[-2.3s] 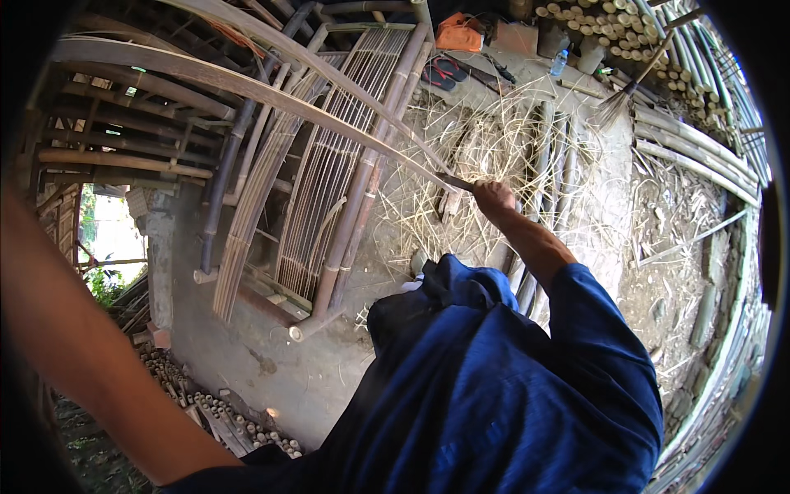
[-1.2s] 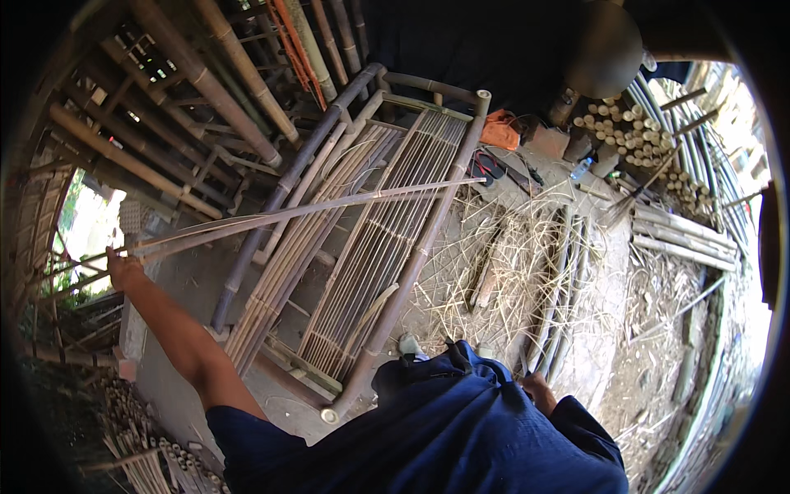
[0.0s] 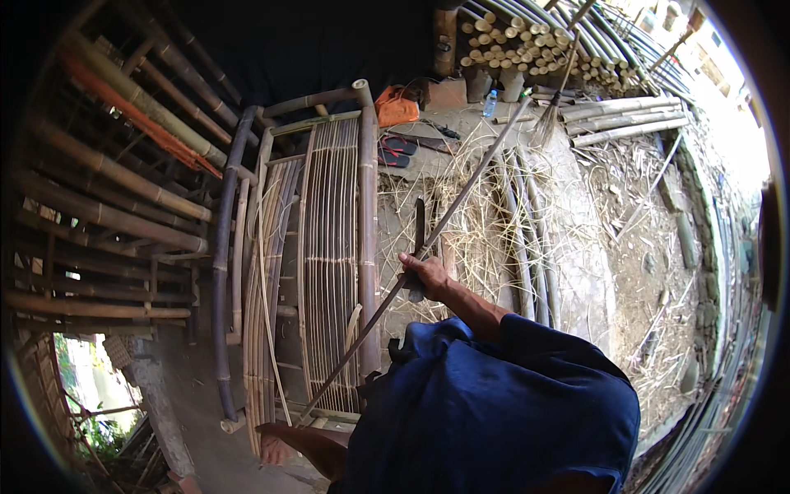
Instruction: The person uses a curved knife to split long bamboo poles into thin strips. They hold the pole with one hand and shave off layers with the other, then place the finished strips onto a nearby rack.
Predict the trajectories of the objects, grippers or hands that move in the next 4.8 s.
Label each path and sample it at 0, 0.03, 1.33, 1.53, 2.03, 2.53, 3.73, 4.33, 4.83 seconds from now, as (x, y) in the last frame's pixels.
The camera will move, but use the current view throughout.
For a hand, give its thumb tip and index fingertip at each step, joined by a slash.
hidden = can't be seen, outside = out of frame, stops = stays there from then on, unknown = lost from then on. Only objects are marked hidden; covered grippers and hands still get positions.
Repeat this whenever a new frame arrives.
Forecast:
large curved knife: (418, 241) (424, 238) (400, 213) (404, 201) (408, 219) (426, 175) (386, 233) (408, 167) (440, 112)
bamboo strip with dark skin: (417, 257) (422, 256) (401, 226) (398, 234) (408, 243) (413, 231) (398, 211) (404, 214) (403, 223)
left hand: (252, 422)/(251, 432) (243, 414)/(240, 425) (420, 257)/(408, 237) (414, 287)/(402, 260) (417, 324)/(410, 293) (412, 338)/(403, 304) (421, 231)/(387, 211) (412, 316)/(391, 274) (399, 376)/(377, 332)
right hand: (401, 254)/(405, 268) (403, 251)/(407, 266) (424, 225)/(435, 222) (426, 213)/(439, 214) (435, 222)/(445, 220) (447, 185)/(459, 194) (420, 238)/(431, 231) (441, 178)/(447, 187) (463, 124)/(467, 140)

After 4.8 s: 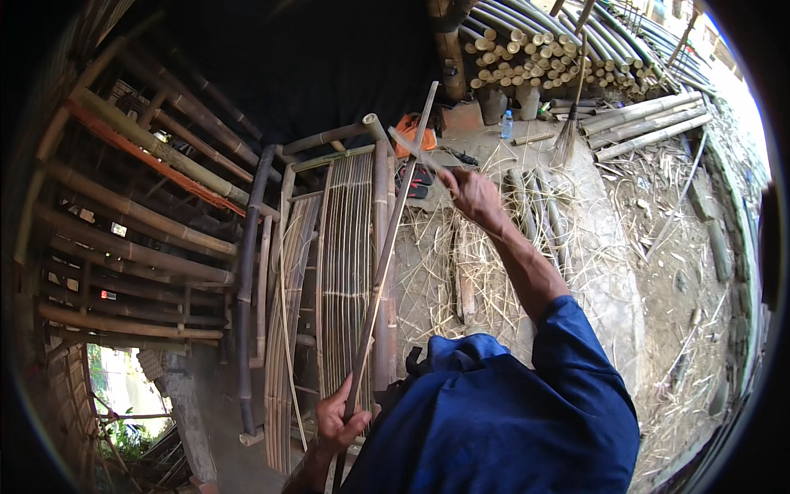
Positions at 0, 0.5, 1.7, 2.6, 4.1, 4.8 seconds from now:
large curved knife: (426, 158) (531, 87) (410, 150) (341, 301) (378, 248) (361, 260)
bamboo strip with dark skin: (380, 278) (393, 247) (377, 271) (346, 264) (307, 292) (354, 254)
left hand: (364, 416)/(351, 375) (337, 436)/(331, 417) (365, 388)/(351, 349) (359, 292)/(358, 285) (293, 298)/(280, 273) (370, 303)/(366, 283)
right hand: (447, 169)/(458, 183) (532, 98)/(539, 126) (426, 169)/(439, 170) (369, 302)/(385, 283) (368, 256)/(366, 271) (383, 275)/(406, 265)

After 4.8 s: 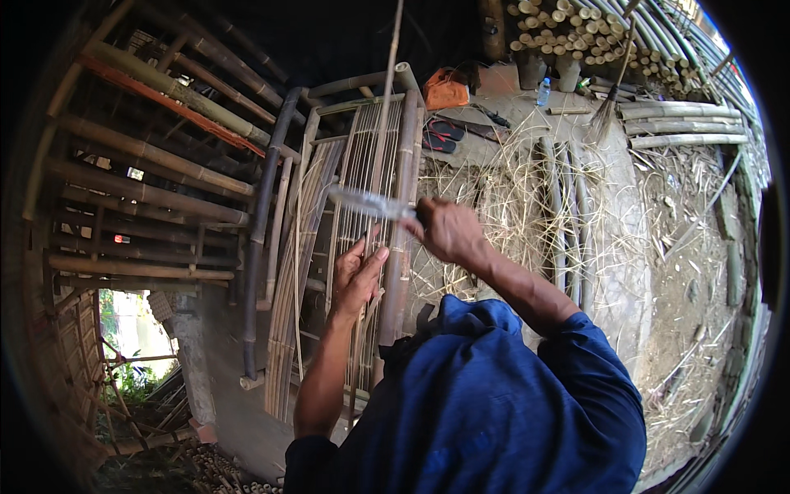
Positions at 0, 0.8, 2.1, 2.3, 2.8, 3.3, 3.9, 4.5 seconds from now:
large curved knife: (380, 205) (423, 138) (405, 247) (377, 255) (458, 118) (420, 167) (447, 114) (549, 71)
bamboo strip with dark skin: (374, 198) (401, 194) (382, 243) (383, 243) (411, 230) (398, 188) (409, 214) (424, 209)
left hand: (385, 251)/(383, 231) (374, 350)/(370, 317) (399, 271)/(391, 260) (398, 260)/(395, 249) (397, 345)/(383, 309) (391, 214)/(389, 196) (388, 286)/(387, 258) (365, 348)/(373, 336)
right hand: (402, 223)/(428, 216) (451, 133)/(469, 141) (423, 257)/(447, 260) (400, 268)/(423, 257) (466, 128)/(467, 158) (403, 179)/(423, 184) (465, 130)/(483, 142) (534, 87)/(540, 109)

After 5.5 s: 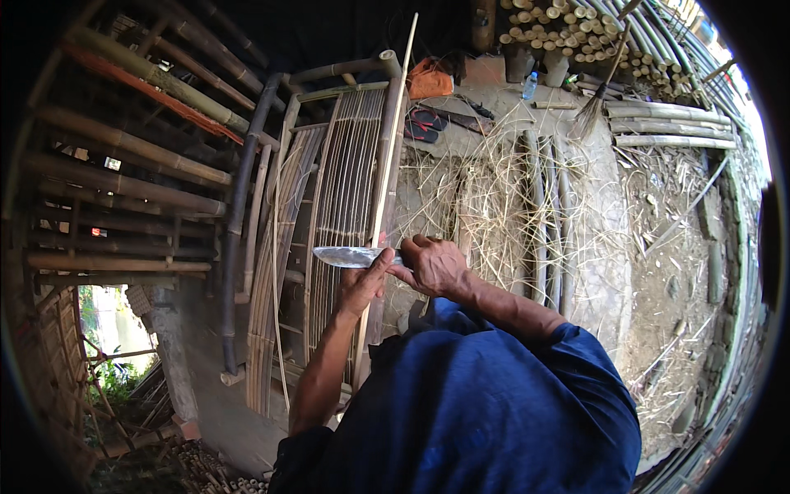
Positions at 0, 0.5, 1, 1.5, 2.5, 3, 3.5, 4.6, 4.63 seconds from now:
large curved knife: (363, 257) (441, 80) (425, 120) (417, 137) (421, 299) (397, 276) (359, 351) (395, 301) (382, 301)
bamboo strip with dark skin: (375, 235) (393, 224) (405, 180) (396, 204) (408, 306) (383, 332) (360, 338) (386, 335) (380, 334)
left hand: (388, 254)/(389, 241) (365, 349)/(364, 318) (375, 287)/(383, 265) (392, 250)/(393, 231) (395, 361)/(403, 356) (361, 423)/(368, 428) (370, 374)/(365, 349) (386, 359)/(395, 345) (382, 356)/(392, 344)
right hand: (393, 256)/(415, 241) (445, 105)/(461, 121) (409, 144)/(410, 158) (423, 158)/(449, 158) (410, 319)/(413, 324) (397, 296)/(409, 306) (379, 361)/(401, 349) (390, 318)/(404, 324) (386, 321)/(408, 324)

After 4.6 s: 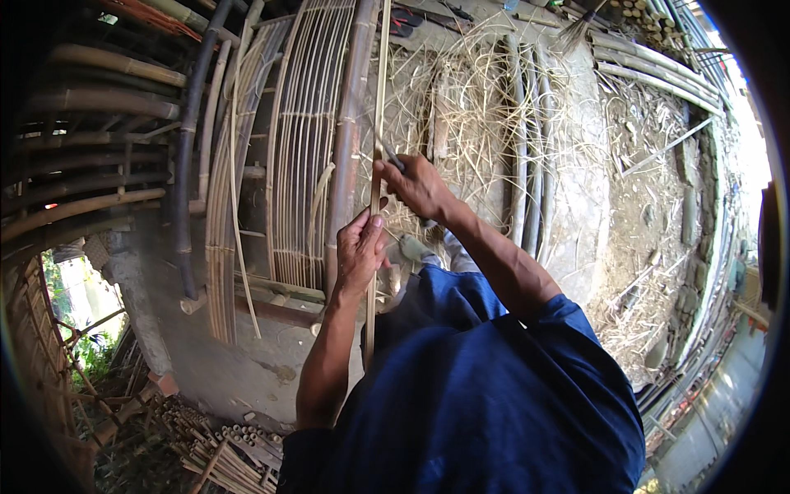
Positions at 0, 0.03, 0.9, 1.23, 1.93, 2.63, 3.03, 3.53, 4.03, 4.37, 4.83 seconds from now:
large curved knife: (385, 148) (369, 150) (528, 35) (441, 125) (505, 214) (492, 200) (518, 214) (525, 211) (478, 144) (352, 101) (290, 65)
bamboo strip with dark skin: (375, 191) (369, 189) (409, 207) (394, 204) (210, 292) (356, 263) (412, 247) (437, 251) (444, 188) (346, 146) (288, 108)
left hand: (378, 219)/(387, 206) (373, 216)/(383, 204) (337, 378)/(342, 362) (341, 349)/(341, 330) (151, 332)/(160, 304) (341, 270)/(345, 262) (422, 287)/(400, 268) (445, 264)/(437, 278) (269, 271)/(250, 265) (290, 318)/(297, 318) (274, 279)/(282, 286)
right hand: (380, 167)/(396, 181) (376, 171)/(399, 182) (530, 52)/(535, 84) (460, 126)/(475, 138) (492, 233)/(496, 243) (473, 195)/(469, 201) (499, 210)/(492, 217) (503, 216)/(499, 220) (457, 159)/(456, 168) (338, 119)/(341, 127) (279, 85)/(280, 88)

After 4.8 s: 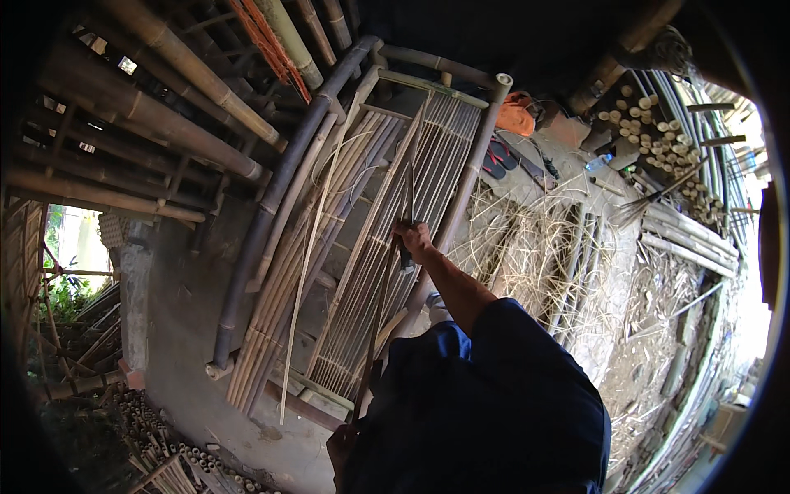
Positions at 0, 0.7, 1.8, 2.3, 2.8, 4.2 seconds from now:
large curved knife: (410, 210) (411, 171) (409, 277) (360, 281) (352, 266) (491, 305)
bamboo strip with dark skin: (391, 253) (388, 233) (357, 275) (351, 305) (346, 311) (358, 258)
left hand: (353, 427)/(355, 429) (344, 400)/(346, 409) (356, 346)/(359, 350) (323, 356)/(309, 364) (324, 346)/(311, 350) (341, 300)/(330, 295)
right hand: (392, 228)/(392, 231) (396, 190)/(396, 198) (426, 283)/(428, 273) (369, 276)/(364, 267) (359, 263)/(350, 260) (495, 326)/(506, 320)

